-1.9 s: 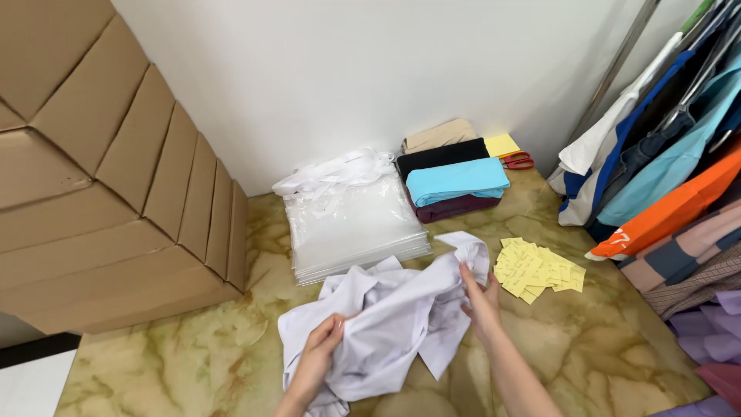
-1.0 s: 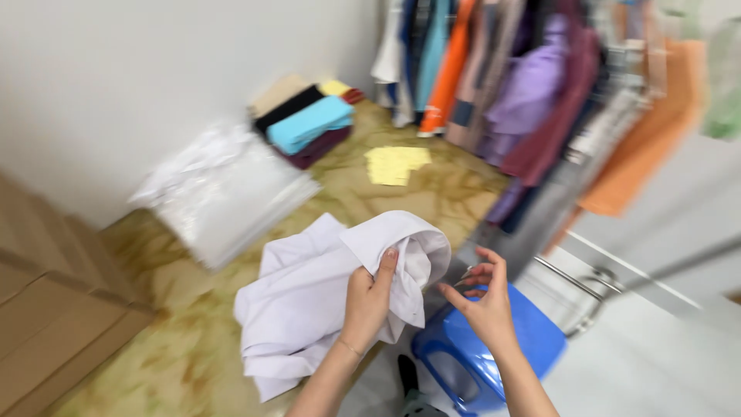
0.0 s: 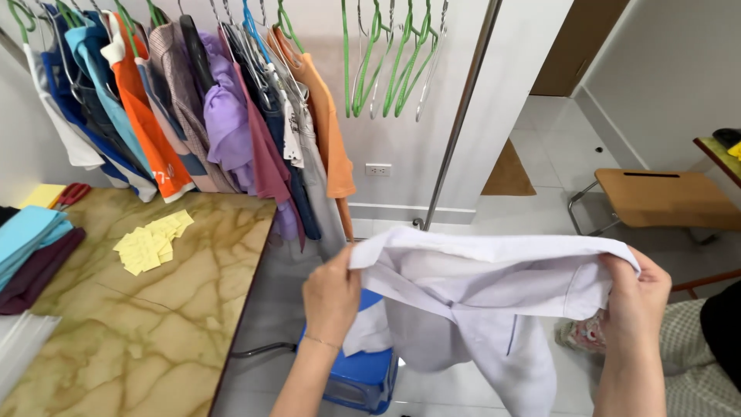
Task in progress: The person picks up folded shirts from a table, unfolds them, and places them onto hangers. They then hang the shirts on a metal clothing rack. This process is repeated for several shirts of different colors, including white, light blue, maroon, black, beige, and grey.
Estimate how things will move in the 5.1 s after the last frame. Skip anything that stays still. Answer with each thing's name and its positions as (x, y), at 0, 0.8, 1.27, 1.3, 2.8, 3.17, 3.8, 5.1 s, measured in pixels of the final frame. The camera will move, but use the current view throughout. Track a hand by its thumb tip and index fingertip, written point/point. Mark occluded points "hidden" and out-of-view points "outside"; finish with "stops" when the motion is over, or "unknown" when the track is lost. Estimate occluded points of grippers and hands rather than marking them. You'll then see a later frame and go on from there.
white collared shirt: (475, 295) (364, 250) (307, 203) (305, 197) (355, 255) (368, 222) (411, 262) (442, 255)
green plastic hanger: (346, 58) (346, 58) (346, 58) (346, 58) (433, 236) (459, 239) (484, 209) (488, 185)
left hand: (354, 263)/(360, 251) (282, 168)/(308, 181) (288, 149)/(296, 154) (286, 147)/(293, 154) (332, 185)/(328, 181) (461, 256)/(449, 215) (369, 242)/(343, 254) (386, 226)/(370, 220)
right hand: (603, 254)/(599, 251) (440, 206)/(440, 204) (348, 74)/(362, 62) (347, 77)/(364, 61) (475, 286)/(461, 260) (459, 277)/(449, 269) (482, 285)/(476, 281) (510, 249)/(495, 229)

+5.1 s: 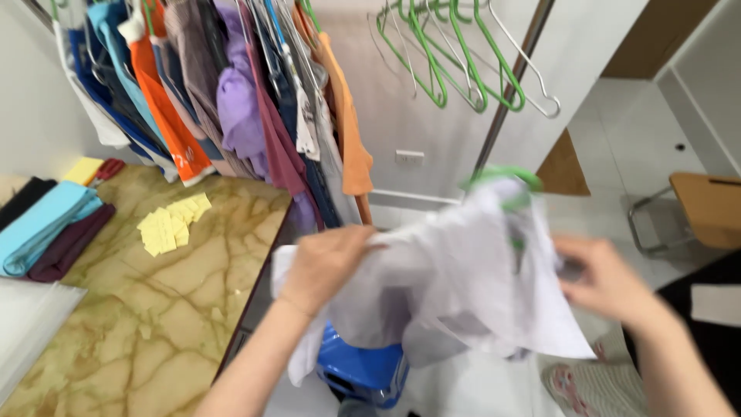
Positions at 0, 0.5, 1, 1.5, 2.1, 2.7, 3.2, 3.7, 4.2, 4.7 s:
white collared shirt: (452, 284) (483, 237) (380, 149) (365, 94) (372, 105) (400, 158) (361, 104) stops
green plastic hanger: (512, 220) (584, 170) (347, 9) outside outside outside outside hidden hidden hidden
left hand: (387, 246)/(369, 236) (392, 173)/(378, 151) (367, 133)/(357, 121) (368, 165)/(365, 145) (375, 194)/(381, 186) (389, 213)/(397, 208) (287, 226)/(290, 214) (65, 325)/(74, 311) outside outside/(8, 355)
right hand: (540, 282)/(525, 255) (585, 246)/(587, 254) (377, 94)/(394, 90) (363, 44)/(368, 46) (393, 155)/(403, 164) (436, 218)/(452, 231) (388, 209)/(380, 203) (187, 252)/(179, 251) (106, 237)/(114, 236) (72, 221)/(94, 222)

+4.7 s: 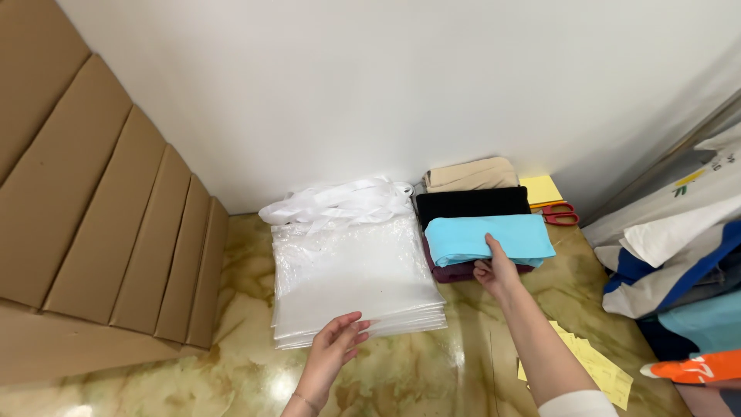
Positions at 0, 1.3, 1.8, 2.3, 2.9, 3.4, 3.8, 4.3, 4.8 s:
light blue shirt: (489, 239) outside hidden hidden hidden hidden outside hidden outside
left hand: (355, 323)/(362, 317) outside unknown
right hand: (485, 234)/(492, 250) outside unknown

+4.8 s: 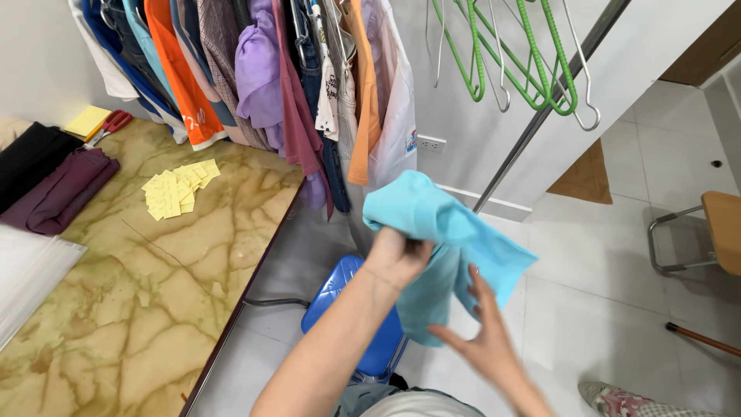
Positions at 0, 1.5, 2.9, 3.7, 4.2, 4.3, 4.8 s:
light blue shirt: (446, 243) (319, 192) (407, 174) (381, 265) (402, 250) (403, 250) (454, 248)
silver wire hanger: (434, 41) outside (479, 231) (509, 192) (447, 205) (442, 199) (500, 198)
left hand: (417, 202)/(425, 200) (362, 129)/(352, 127) (463, 212)/(455, 179) (389, 184)/(383, 196) (330, 194)/(338, 203) (362, 201)/(355, 205) (411, 200)/(411, 201)
right hand: (433, 330)/(472, 267) (434, 50)/(459, 47) (468, 275)/(447, 263) (444, 297)/(460, 280) (536, 198)/(536, 218) (493, 218)/(492, 231) (540, 230)/(535, 228)

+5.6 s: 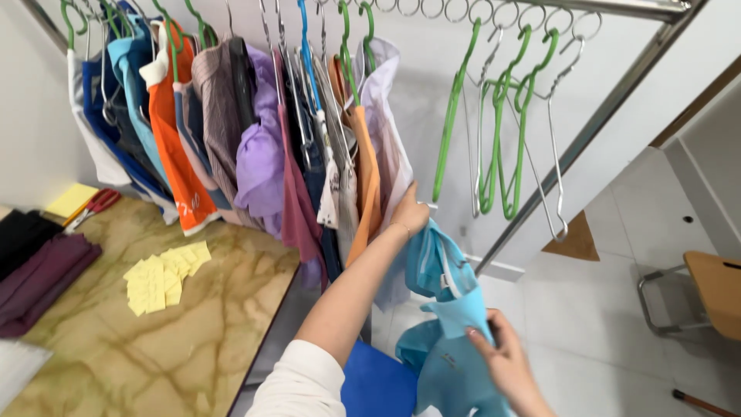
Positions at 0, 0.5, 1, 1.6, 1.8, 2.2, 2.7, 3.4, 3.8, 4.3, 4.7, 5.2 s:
light blue shirt: (452, 330) (394, 221) (389, 146) (400, 178) (413, 189) stops
silver wire hanger: (454, 272) (400, 125) (401, 43) (402, 55) (402, 55) (402, 55) (402, 55) (402, 55) (402, 55) (402, 55) (402, 55) hidden
maroon shirt: (44, 281) (44, 281) (44, 281) (44, 281) (44, 281) (44, 281) (44, 281) (79, 271) (86, 275) (174, 308) (262, 348) (343, 369)
left hand: (422, 208)/(414, 180) (378, 178)/(375, 184) (385, 183)/(375, 188) (377, 265)/(381, 256) (347, 298)/(351, 287) (194, 390)/(197, 374) outside outside outside (129, 356)/(153, 346) (263, 339)/(273, 329) (320, 343)/(335, 337)
right hand: (468, 329)/(473, 325) (417, 206)/(419, 183) (416, 121)/(416, 99) (419, 249)/(419, 243) (425, 293)/(416, 290) (324, 322)/(317, 322) (131, 318)/(138, 306) (89, 261)/(127, 273) (107, 274)/(118, 272) (231, 300)/(223, 308) (321, 326)/(309, 321) (518, 347)/(530, 316)

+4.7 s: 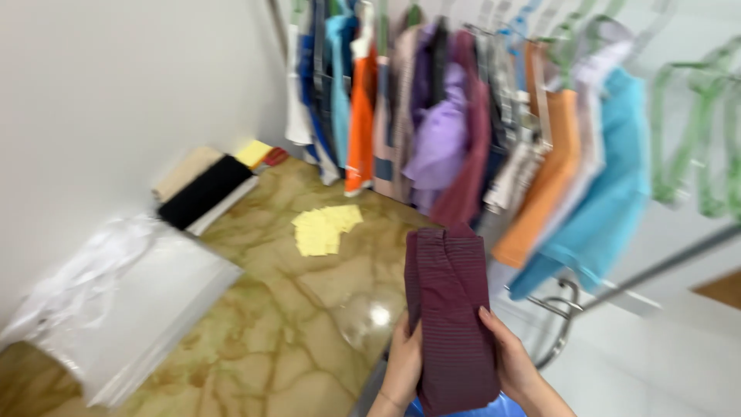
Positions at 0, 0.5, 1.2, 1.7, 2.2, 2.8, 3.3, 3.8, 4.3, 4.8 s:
maroon shirt: (452, 319) (571, 362) (717, 402) outside outside (583, 326) (511, 326) outside outside outside
left hand: (430, 311)/(436, 303) (510, 329)/(514, 327) (615, 374)/(608, 368) outside/(602, 381) (719, 302)/outside (607, 243)/(631, 249) (416, 253)/(417, 259) (563, 373)/(573, 320) (689, 409)/(676, 402) (717, 397)/(691, 387)
right hand: (479, 312)/(462, 305) outside (656, 383)/(662, 367) outside outside outside (605, 393)/(599, 365) outside outside outside

